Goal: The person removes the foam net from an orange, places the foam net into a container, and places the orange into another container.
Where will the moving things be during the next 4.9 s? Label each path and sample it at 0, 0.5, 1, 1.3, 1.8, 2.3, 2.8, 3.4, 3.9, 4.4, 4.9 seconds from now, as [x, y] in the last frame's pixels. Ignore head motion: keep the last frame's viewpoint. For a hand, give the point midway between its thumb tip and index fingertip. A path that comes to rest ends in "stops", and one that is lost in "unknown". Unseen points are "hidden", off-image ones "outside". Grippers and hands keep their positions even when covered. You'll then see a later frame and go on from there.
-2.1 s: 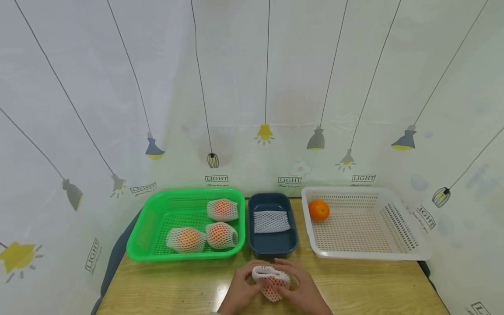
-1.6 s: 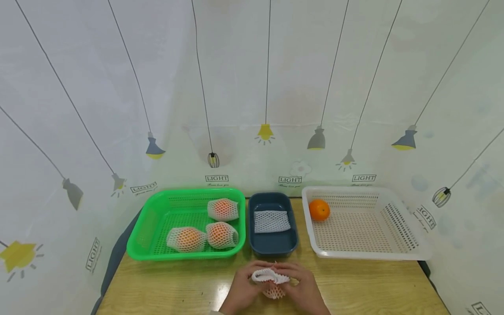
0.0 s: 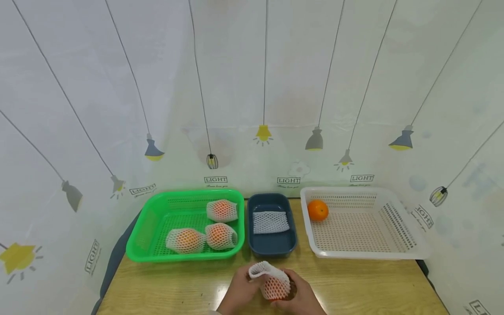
orange: [276, 287] [276, 286] [276, 286] [275, 286] [276, 285] [276, 286] [276, 286] [277, 286] [287, 274] [306, 248] [321, 226]
white foam net: [271, 279] [262, 248] [264, 212] [267, 198] [273, 193] [276, 202] [276, 204] [278, 213] [277, 204] [270, 204] [270, 204]
left hand: [269, 265] [259, 239] [261, 209] [265, 195] [269, 190] [272, 196] [272, 200] [279, 210] [283, 203] [294, 215] [313, 240]
right hand: [274, 278] [274, 278] [274, 278] [273, 278] [273, 277] [274, 277] [274, 277] [274, 277] [284, 265] [302, 241] [317, 221]

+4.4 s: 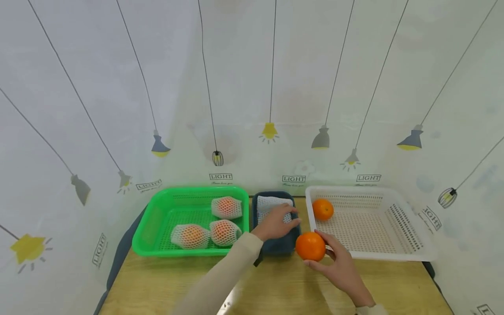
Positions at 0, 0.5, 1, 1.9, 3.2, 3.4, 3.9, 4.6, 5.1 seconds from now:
orange: [310, 247] [326, 226] [344, 199] [344, 208] [349, 212] stops
left hand: [299, 214] [317, 240] [323, 247] [323, 247] [324, 248] [324, 248] [323, 248] [299, 222] [264, 204]
right hand: [307, 240] [322, 221] [340, 195] [339, 205] [345, 204] [346, 203] [346, 200] [330, 215] [314, 234]

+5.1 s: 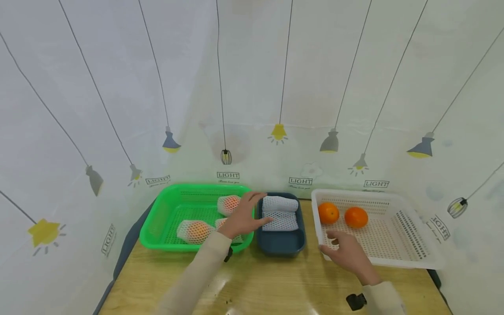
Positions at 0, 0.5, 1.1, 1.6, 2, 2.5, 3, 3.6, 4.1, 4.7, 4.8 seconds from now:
orange: [197, 232] [197, 232] [197, 232] [201, 232] [201, 230] [197, 215] [209, 208] [238, 214] [260, 235] [276, 260] [277, 261]
white foam net: [194, 232] [194, 232] [194, 232] [204, 232] [204, 230] [200, 215] [213, 207] [240, 213] [262, 236] [278, 261] [279, 261]
left hand: [269, 204] [234, 197] [212, 221] [209, 230] [208, 228] [204, 213] [216, 205] [240, 211] [259, 231] [273, 253] [274, 255]
right hand: [319, 236] [319, 243] [320, 244] [321, 244] [321, 244] [321, 244] [320, 244] [321, 244] [321, 243] [305, 243] [299, 248]

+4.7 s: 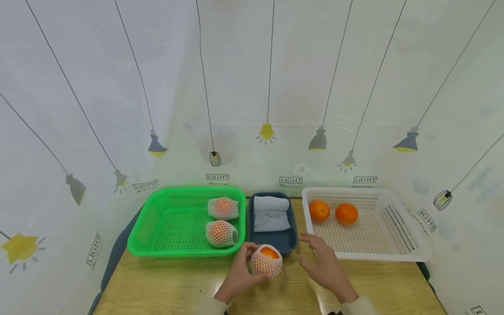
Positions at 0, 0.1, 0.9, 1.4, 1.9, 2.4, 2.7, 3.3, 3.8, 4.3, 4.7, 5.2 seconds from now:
orange: [267, 262] [268, 262] [268, 278] [268, 282] [268, 285] [268, 286] [269, 285] [269, 279] [270, 284] [270, 288] stops
white foam net: [267, 263] [268, 264] [268, 279] [268, 281] [268, 283] [268, 284] [268, 281] [269, 280] [270, 284] stops
left hand: [265, 254] [266, 256] [270, 268] [269, 270] [270, 271] [269, 271] [268, 267] [269, 272] [270, 275] [269, 274] [270, 271] [266, 270]
right hand: [296, 243] [290, 248] [270, 268] [269, 269] [269, 270] [271, 270] [269, 269] [271, 270] [271, 272] [271, 272] stops

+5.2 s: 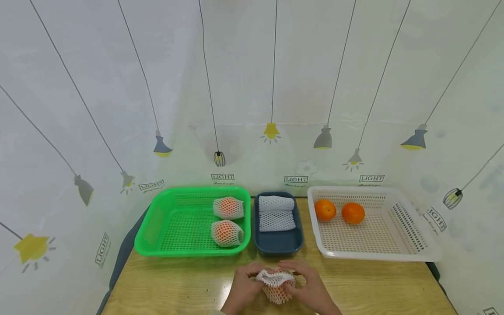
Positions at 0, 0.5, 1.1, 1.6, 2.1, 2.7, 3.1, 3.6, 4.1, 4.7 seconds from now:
white foam net: [276, 285] [277, 283] [276, 281] [275, 279] [269, 248] [271, 209] [282, 205] [283, 205] [285, 220] [278, 222]
left hand: [272, 270] [270, 267] [267, 266] [267, 261] [266, 238] [268, 203] [274, 199] [276, 198] [283, 222] [285, 216]

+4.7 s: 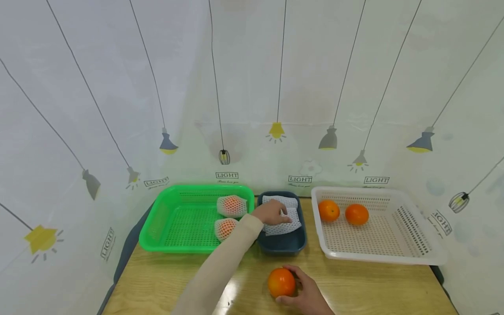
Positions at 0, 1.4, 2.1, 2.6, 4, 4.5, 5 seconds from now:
orange: [282, 283] [342, 231] [382, 202] [389, 203] [381, 216] stops
left hand: [288, 216] [324, 247] [332, 250] stops
right hand: [278, 273] [338, 226] [375, 197] [383, 199] [376, 207] [377, 206] [375, 198]

